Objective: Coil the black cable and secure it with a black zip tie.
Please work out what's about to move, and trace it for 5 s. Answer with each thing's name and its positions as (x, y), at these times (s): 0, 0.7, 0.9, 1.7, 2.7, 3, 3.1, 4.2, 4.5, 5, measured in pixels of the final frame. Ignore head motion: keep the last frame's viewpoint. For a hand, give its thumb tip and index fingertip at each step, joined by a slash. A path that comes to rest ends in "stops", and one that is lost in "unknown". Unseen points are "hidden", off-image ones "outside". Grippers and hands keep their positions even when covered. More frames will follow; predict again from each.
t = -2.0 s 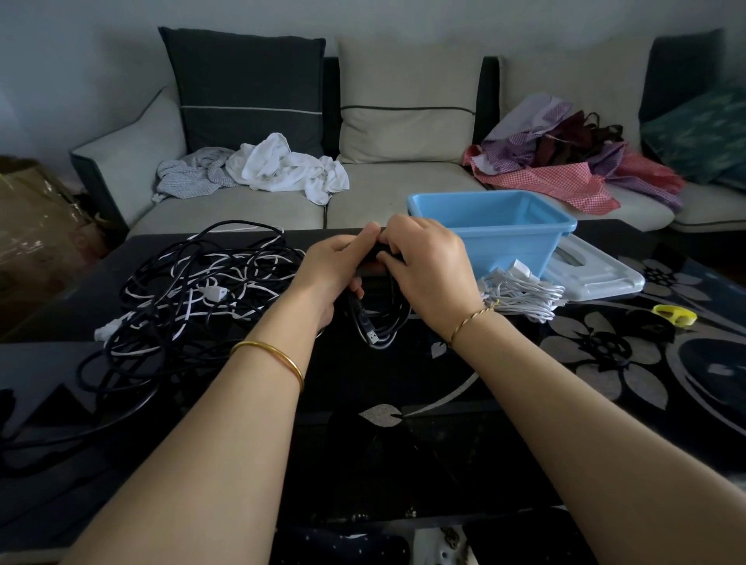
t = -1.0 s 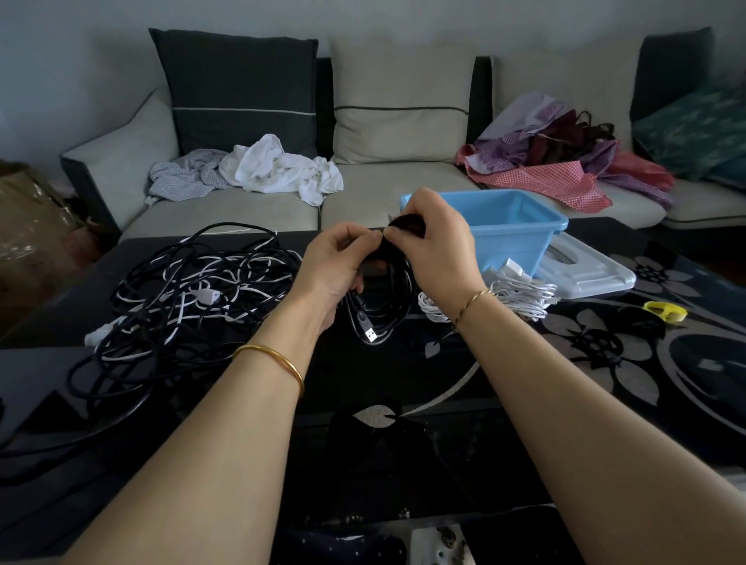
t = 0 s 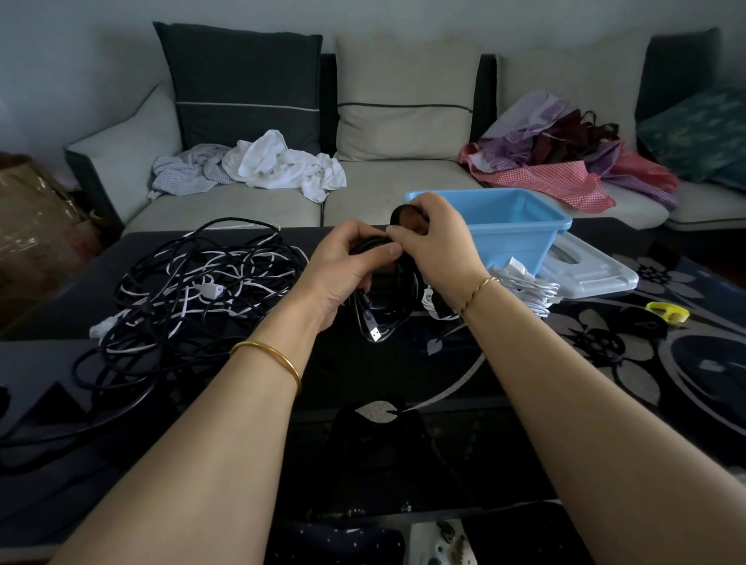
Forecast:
coiled black USB cable bundle: (385, 288) (394, 290) (394, 292) (382, 286) (401, 292) (403, 293) (405, 295) (485, 328) (498, 323) (511, 326)
left hand: (398, 249)/(388, 242) (397, 264)/(386, 243) (396, 266)/(386, 246) (382, 256)/(372, 238) (395, 255)/(403, 237) (398, 259)/(395, 229) (404, 260)/(400, 229) (470, 307)/(477, 307) (470, 323)/(474, 316) (355, 302)/(371, 294)
right hand: (388, 226)/(398, 215) (398, 232)/(392, 245) (399, 236)/(392, 244) (385, 265)/(384, 255) (399, 238)/(408, 240) (404, 238)/(426, 236) (408, 242)/(427, 235) (483, 328)/(505, 309) (513, 317)/(547, 294) (447, 272)/(438, 251)

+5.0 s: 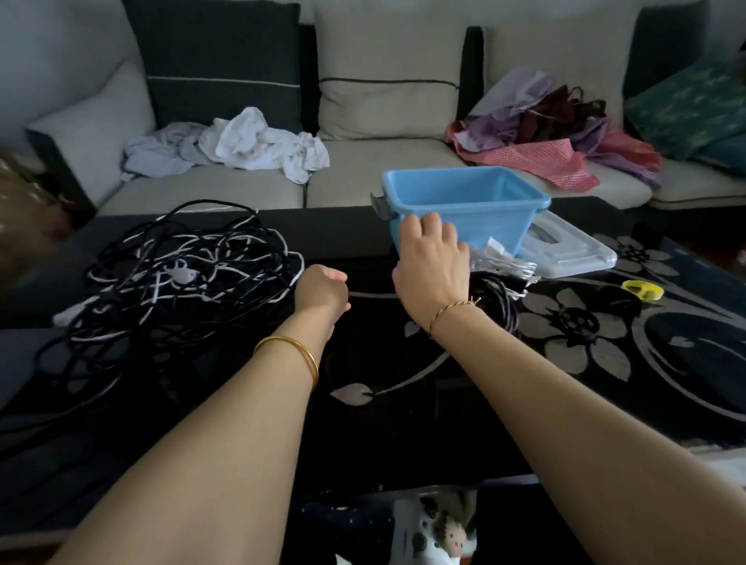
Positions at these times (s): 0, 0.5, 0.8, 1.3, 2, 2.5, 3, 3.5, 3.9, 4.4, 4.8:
long black USB cable: hidden hidden (219, 294) (227, 235) (272, 336) (255, 299) (207, 224) (244, 198) (305, 255) (306, 263) (315, 247)
left hand: (329, 285)/(346, 277) (212, 322)/(216, 309) (203, 317)/(207, 312) (181, 265)/(159, 232) (246, 320)/(266, 309) (128, 327)/(126, 313) (97, 240)/(76, 195) (135, 162)/(111, 111) (277, 208)/(264, 190) (282, 151)/(289, 187) (252, 146)/(265, 148)
right hand: (419, 253)/(411, 231) (257, 330)/(263, 295) (275, 320)/(277, 297) (295, 223)/(288, 217) (255, 288)/(241, 292) (309, 296)/(311, 270) (327, 298)/(322, 293) (273, 266)/(250, 249) (320, 203)/(317, 194) (317, 185)/(288, 174) (330, 197)/(330, 200)

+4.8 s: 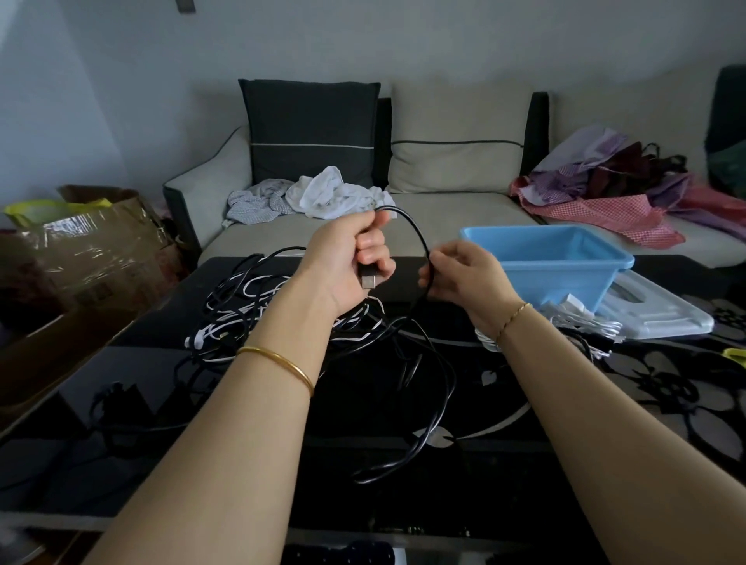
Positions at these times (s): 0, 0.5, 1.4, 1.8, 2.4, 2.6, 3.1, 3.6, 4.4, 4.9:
long black USB cable: (416, 297) (401, 294) (390, 299) (392, 301) (401, 307) (399, 295) (387, 272) (383, 263) (367, 258) (352, 267)
left hand: (376, 215)/(390, 218) (372, 208)/(386, 195) (375, 256)/(370, 206) (386, 285)/(397, 238) (409, 303)/(396, 312) (387, 277)/(395, 297) (362, 228)/(392, 240) (366, 225)/(400, 236) (360, 207)/(391, 200) (341, 196)/(347, 196)
right hand: (429, 255)/(429, 257) (410, 268)/(409, 286) (417, 334)/(406, 334) (402, 315)/(397, 311) (436, 287)/(424, 257) (446, 272)/(447, 257) (461, 314)/(454, 308) (461, 294)/(444, 275) (392, 274)/(390, 285) (372, 311)/(376, 311)

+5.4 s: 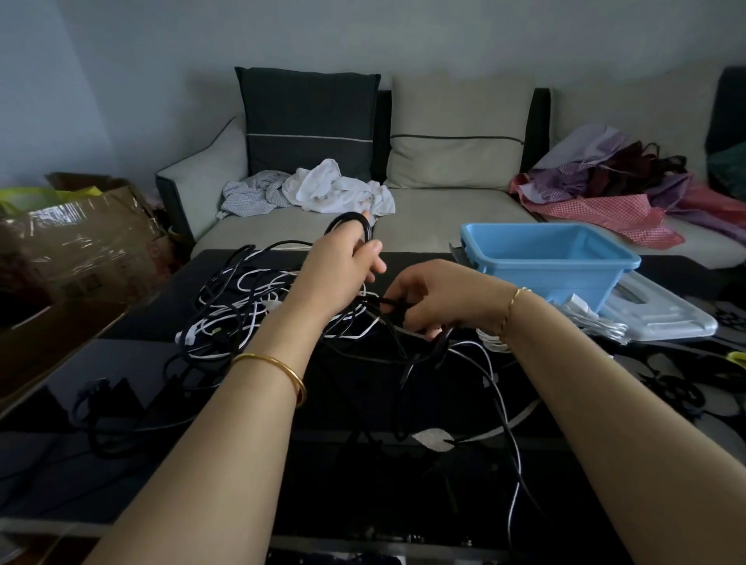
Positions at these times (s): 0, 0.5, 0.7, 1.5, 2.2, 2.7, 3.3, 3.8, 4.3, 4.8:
long black USB cable: (364, 268) (387, 295) (385, 296) (353, 258) (347, 232) (350, 244) (387, 280) (381, 276) (378, 260) (333, 240)
left hand: (374, 239)/(373, 207) (389, 263)/(381, 298) (408, 283)/(402, 306) (355, 215)/(401, 232) (342, 180)/(380, 179) (343, 188)/(360, 197) (390, 253)/(381, 287) (407, 231)/(432, 262) (385, 207)/(420, 221) (319, 186)/(362, 190)
right hand: (407, 321)/(385, 312) (417, 263)/(438, 265) (394, 269)/(428, 262) (417, 259)/(408, 229) (408, 295)/(402, 306) (404, 315)/(376, 313) (443, 243)/(446, 245) (420, 261)/(432, 269) (417, 250)/(421, 278) (409, 320)/(411, 327)

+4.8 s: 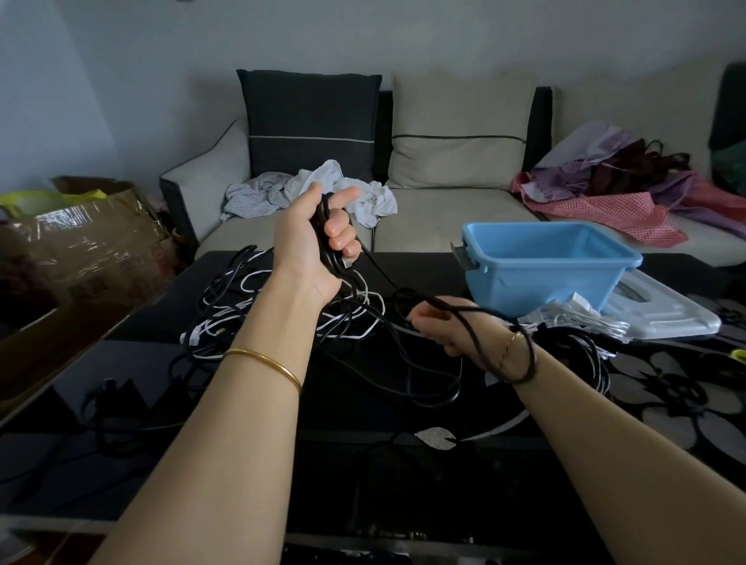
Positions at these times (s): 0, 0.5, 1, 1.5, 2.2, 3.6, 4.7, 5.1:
long black USB cable: (335, 241) (349, 235) (384, 228) (361, 222) (370, 217) (365, 288) (350, 297) (362, 300)
left hand: (320, 188)/(363, 191) (344, 172)/(383, 186) (398, 169)/(443, 198) (355, 158)/(415, 175) (386, 182)/(391, 203) (348, 289)/(349, 297) (372, 283)/(376, 294) (390, 298)/(382, 325)
right hand: (411, 319)/(412, 327) (415, 331)/(409, 351) (454, 247)/(444, 223) (399, 275)/(396, 275) (381, 308)/(403, 307) (407, 266)/(421, 258) (359, 300)/(369, 281) (418, 253)/(410, 247)

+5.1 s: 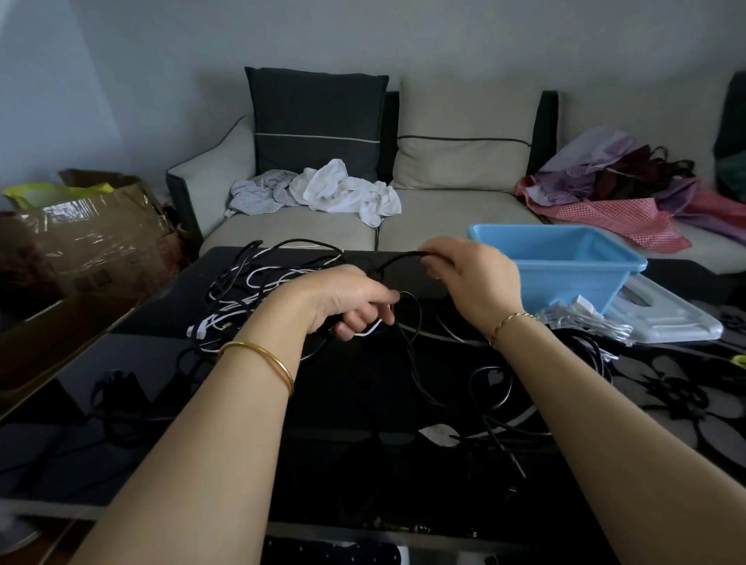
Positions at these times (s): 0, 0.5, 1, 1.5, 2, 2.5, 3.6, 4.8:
long black USB cable: (371, 297) (361, 271) (368, 278) (348, 234) (334, 242) (380, 255) (370, 258) (357, 246)
left hand: (399, 296)/(390, 322) (387, 228)/(403, 260) (392, 235)/(405, 263) (342, 194)/(361, 185) (316, 199)/(334, 210) (401, 241)/(389, 264) (383, 208)/(402, 241) (351, 191)/(386, 202)
right hand: (427, 252)/(419, 246) (462, 310)/(444, 302) (410, 268)/(414, 262) (437, 262)/(425, 279) (394, 329)/(382, 330) (428, 245)/(419, 246) (442, 271)/(440, 271) (397, 262)/(387, 280)

